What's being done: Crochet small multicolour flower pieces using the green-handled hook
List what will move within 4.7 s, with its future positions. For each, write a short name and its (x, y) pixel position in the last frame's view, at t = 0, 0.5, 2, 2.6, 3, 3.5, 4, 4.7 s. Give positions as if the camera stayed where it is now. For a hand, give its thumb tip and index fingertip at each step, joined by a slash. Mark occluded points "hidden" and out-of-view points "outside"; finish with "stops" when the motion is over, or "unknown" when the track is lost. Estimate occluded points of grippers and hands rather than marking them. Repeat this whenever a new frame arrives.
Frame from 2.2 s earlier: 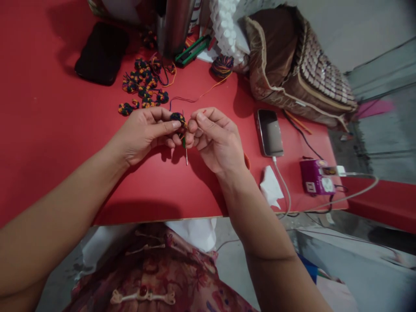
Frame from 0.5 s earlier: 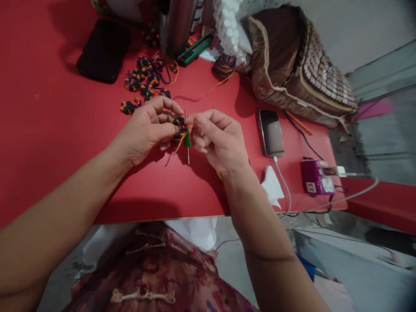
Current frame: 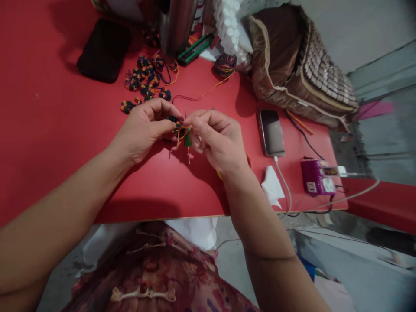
small multicolour crocheted flower with yarn tails: (177, 126) (176, 128) (179, 126) (174, 125) (180, 127) (184, 135) (179, 132) (179, 130)
left hand: (189, 125)/(176, 117) (191, 126)/(182, 121) (174, 124)/(180, 113) (175, 125)/(172, 117) (180, 125)/(177, 125) (188, 131)/(186, 131) (176, 132)/(180, 135) (180, 135)/(180, 138)
right hand: (186, 113)/(192, 132) (190, 109)/(192, 126) (184, 121)/(186, 125) (172, 135)/(174, 140) (182, 121)/(187, 130) (189, 112)/(189, 127) (186, 116)/(192, 130) (184, 119)/(188, 132)

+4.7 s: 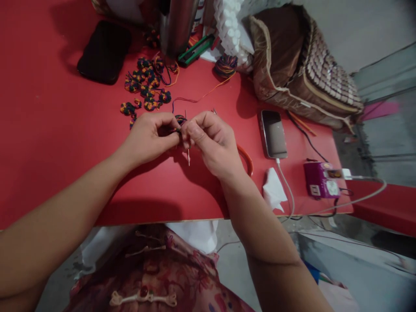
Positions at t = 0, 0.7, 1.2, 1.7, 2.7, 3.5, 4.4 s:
small multicolour crocheted flower with yarn tails: (179, 132) (180, 128) (177, 129) (176, 132) (180, 134) (184, 140) (182, 134)
left hand: (181, 137)/(181, 140) (182, 136)/(184, 127) (182, 132)/(183, 133) (177, 137)/(180, 138) (190, 143)/(188, 139) (186, 144)/(181, 140) (187, 129)/(176, 119)
right hand: (184, 120)/(189, 134) (197, 110)/(201, 126) (190, 114)/(193, 129) (188, 119)/(193, 135) (201, 107)/(197, 128) (194, 109)/(194, 130) (185, 114)/(190, 125)

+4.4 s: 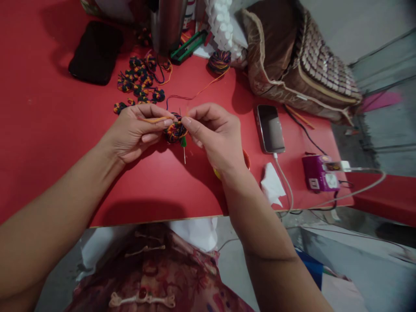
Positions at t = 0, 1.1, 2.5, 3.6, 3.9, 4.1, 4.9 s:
small multicolour crocheted flower with yarn tails: (176, 133) (170, 146) (173, 131) (176, 133) (175, 133) stops
left hand: (180, 127)/(168, 118) (182, 149)/(176, 136) (170, 127)/(172, 132) (181, 128)/(173, 130) (182, 127)/(178, 127) (180, 124)/(175, 125) (168, 120)/(170, 129)
right hand: (176, 112)/(183, 123) (170, 131)/(170, 132) (164, 131)/(175, 125) (175, 129)/(182, 126) (181, 127)/(190, 127) (190, 124)/(200, 126) (191, 128)/(196, 126)

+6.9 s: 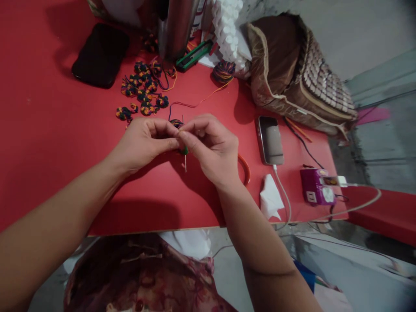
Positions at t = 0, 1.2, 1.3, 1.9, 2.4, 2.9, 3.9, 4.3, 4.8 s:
left hand: (192, 145)/(180, 143) (188, 138)/(173, 137) (185, 135)/(172, 137) (175, 127)/(176, 134) (184, 128)/(185, 132) (183, 129)/(185, 135) (181, 125)/(176, 124) (175, 125)/(171, 125) (175, 128)/(167, 136)
right hand: (180, 130)/(180, 130) (175, 131)/(180, 128) (172, 135)/(180, 129) (175, 132)/(180, 133) (176, 127)/(179, 134) (178, 130)/(181, 135) (187, 124)/(191, 130) (195, 130)/(199, 135) (192, 122)/(202, 135)

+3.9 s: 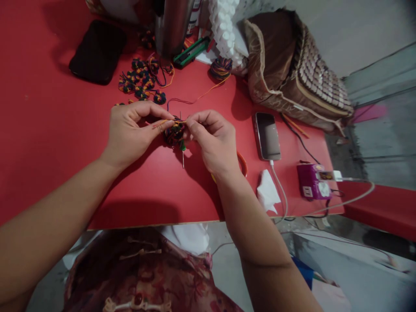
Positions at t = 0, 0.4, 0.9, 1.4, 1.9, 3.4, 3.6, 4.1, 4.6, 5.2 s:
left hand: (178, 119)/(173, 119) (172, 120)/(168, 120) (172, 122)/(164, 130) (175, 117)/(160, 126) (166, 116)/(157, 120) (180, 123)/(168, 130) (180, 127)/(167, 129) (180, 135)/(171, 129) (175, 116)/(171, 120) (183, 134)/(175, 126)
right hand: (184, 118)/(188, 124) (192, 125)/(196, 130) (188, 115)/(198, 129) (181, 120)/(188, 132) (180, 122)/(187, 116) (168, 131)/(185, 130) (172, 130)/(182, 128) stops

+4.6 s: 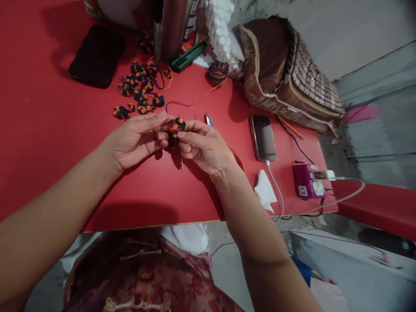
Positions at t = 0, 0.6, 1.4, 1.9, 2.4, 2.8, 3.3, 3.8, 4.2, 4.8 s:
small multicolour crocheted flower with yarn tails: (177, 127) (178, 132) (176, 133) (175, 139) (174, 138) (175, 129) (174, 136) (179, 137) (182, 134) (177, 131)
left hand: (174, 119)/(170, 122) (182, 136)/(174, 129) (179, 134)/(174, 116) (176, 144)/(175, 123) (176, 138)/(173, 123) (177, 138)/(171, 119) (182, 132)/(175, 124) (184, 124)/(169, 125) (185, 113)/(162, 119) (181, 138)/(175, 123)
right hand: (171, 132)/(181, 130) (171, 134)/(183, 131) (176, 132)/(184, 127) (177, 137)/(185, 133) (172, 130)/(185, 136) (173, 126)/(183, 133) (173, 139)/(178, 133) (174, 138)/(181, 129) (177, 134)/(186, 132) (185, 134)/(180, 134)

